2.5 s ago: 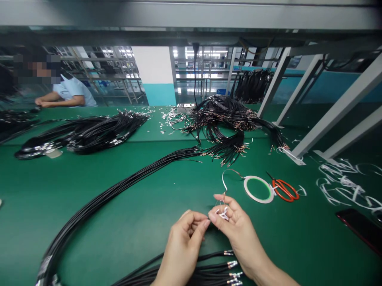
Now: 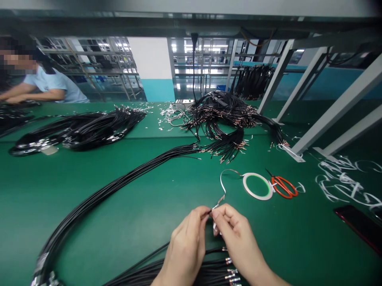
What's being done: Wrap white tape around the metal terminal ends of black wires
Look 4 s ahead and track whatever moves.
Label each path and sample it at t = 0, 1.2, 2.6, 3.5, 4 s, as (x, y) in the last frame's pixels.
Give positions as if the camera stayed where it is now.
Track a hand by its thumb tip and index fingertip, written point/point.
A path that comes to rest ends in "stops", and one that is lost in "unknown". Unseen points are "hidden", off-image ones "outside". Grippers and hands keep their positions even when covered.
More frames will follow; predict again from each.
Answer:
black wire with metal terminal: (162, 249) (157, 258) (156, 255) (162, 250) (156, 254)
left hand: (204, 222)/(210, 213) (209, 215)/(212, 211) (203, 216)/(208, 205) (207, 213)/(209, 219) (204, 216)/(205, 211)
right hand: (215, 210)/(214, 225) (212, 217)/(204, 218) (215, 213)/(215, 219) stops

